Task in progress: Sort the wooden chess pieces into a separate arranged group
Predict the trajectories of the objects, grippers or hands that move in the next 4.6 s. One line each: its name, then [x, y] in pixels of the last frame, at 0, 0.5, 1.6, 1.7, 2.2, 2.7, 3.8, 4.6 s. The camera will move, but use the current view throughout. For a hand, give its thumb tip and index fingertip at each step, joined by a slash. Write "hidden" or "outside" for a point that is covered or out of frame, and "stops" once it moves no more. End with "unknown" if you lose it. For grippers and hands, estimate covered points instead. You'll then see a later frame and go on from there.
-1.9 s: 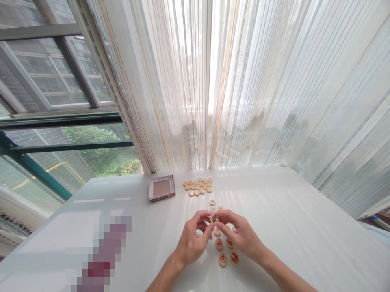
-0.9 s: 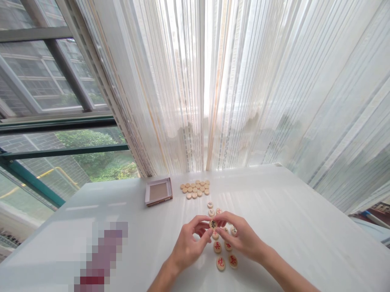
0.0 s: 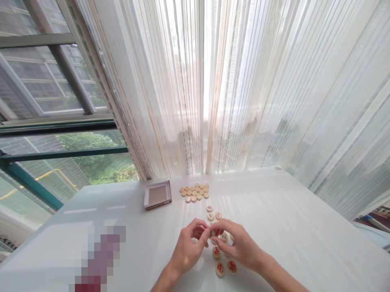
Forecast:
wooden chess piece with black character: [212, 233] [204, 223] [206, 223] [207, 225] [219, 267] [213, 239] [225, 291] [223, 288]
left hand: [211, 229]/[209, 231] [203, 220]/[201, 220] [206, 223]/[206, 220] [208, 226]/[206, 223] [220, 271]/[221, 266] [213, 244]/[214, 239] [199, 225]/[203, 226] [199, 225]/[202, 228]
right hand: [216, 238]/[210, 231] [235, 208]/[229, 205] [236, 207]/[229, 206] [236, 207]/[229, 206] [236, 207]/[230, 205] [217, 244]/[212, 243] [225, 285]/outside outside/[223, 288]

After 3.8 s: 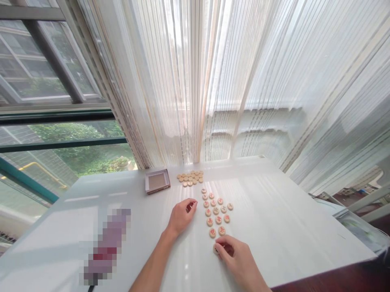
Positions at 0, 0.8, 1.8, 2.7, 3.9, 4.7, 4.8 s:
left hand: [196, 203]/[198, 205] [195, 204]/[198, 206] [196, 203]/[198, 206] [189, 193]/[192, 192] [194, 196]/[194, 183] [198, 181]/[196, 172] [200, 182]/[198, 171]
right hand: [216, 243]/[215, 248] [218, 250]/[214, 245] [222, 247]/[218, 246] [220, 181]/[219, 183] stops

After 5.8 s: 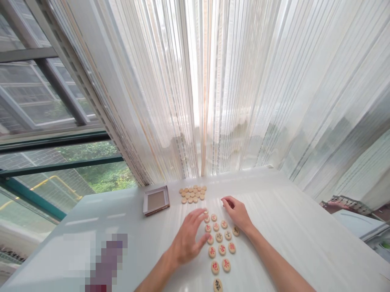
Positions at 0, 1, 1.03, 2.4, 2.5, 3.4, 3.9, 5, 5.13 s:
wooden chess piece with black character: [184, 200] [184, 200] [184, 200] [184, 213] [184, 213] [205, 234] [205, 233] [206, 229] [206, 228]
left hand: [208, 234]/[209, 217] [215, 288]/[220, 283] [215, 289]/[220, 283] [184, 216]/[186, 215] [184, 216]/[186, 216] [206, 236]/[207, 234] [203, 229]/[204, 231] [206, 233]/[207, 225] [205, 233]/[207, 225]
right hand: [223, 200]/[221, 202] [223, 200]/[221, 203] [223, 200]/[221, 203] [223, 201]/[222, 204] [224, 201]/[223, 204] [211, 236]/[205, 234] [210, 238]/[203, 232] [211, 234]/[205, 228] [211, 234]/[206, 228]

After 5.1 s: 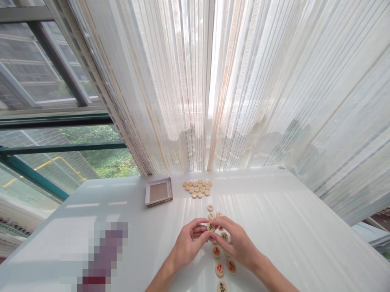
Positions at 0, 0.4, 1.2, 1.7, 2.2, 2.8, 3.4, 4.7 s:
right hand: [216, 233]/[211, 226] [216, 233]/[212, 229] [217, 233]/[213, 230] [215, 232]/[216, 233] [219, 231]/[216, 232] [216, 239]/[211, 235] [217, 235]/[213, 229] [216, 238]/[210, 231]

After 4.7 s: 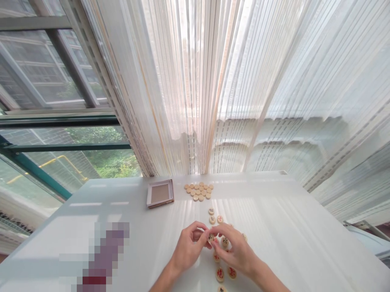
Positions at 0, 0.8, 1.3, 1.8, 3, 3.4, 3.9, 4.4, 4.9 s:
wooden chess piece with black character: [211, 238] [214, 237] [207, 226] [203, 224] [205, 232] [206, 241] stops
left hand: [210, 231]/[209, 233] [216, 243]/[217, 233] [208, 231]/[208, 222] [205, 228]/[203, 220] [206, 231]/[207, 229] [206, 240]/[208, 240] [208, 240]/[208, 235] [206, 247]/[209, 238] [206, 246]/[209, 238]
right hand: [217, 241]/[210, 234] [218, 232]/[215, 234] [224, 226]/[219, 224] [234, 212]/[230, 211] [238, 205]/[235, 204] stops

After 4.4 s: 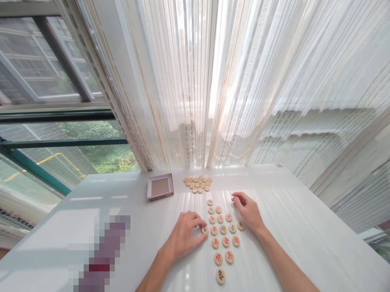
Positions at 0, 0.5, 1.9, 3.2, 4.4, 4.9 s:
wooden chess piece with red character: [194, 191] [194, 191] hidden [209, 221] stops
left hand: [205, 236]/[208, 229] [205, 236]/[208, 228] [189, 207]/[195, 202] [209, 223]/[210, 219] [209, 227]/[211, 218] [208, 227]/[211, 217]
right hand: [235, 198]/[232, 197] [235, 198]/[232, 198] [235, 197]/[231, 197] [213, 227]/[209, 218] [215, 228]/[212, 221] [215, 226]/[212, 222]

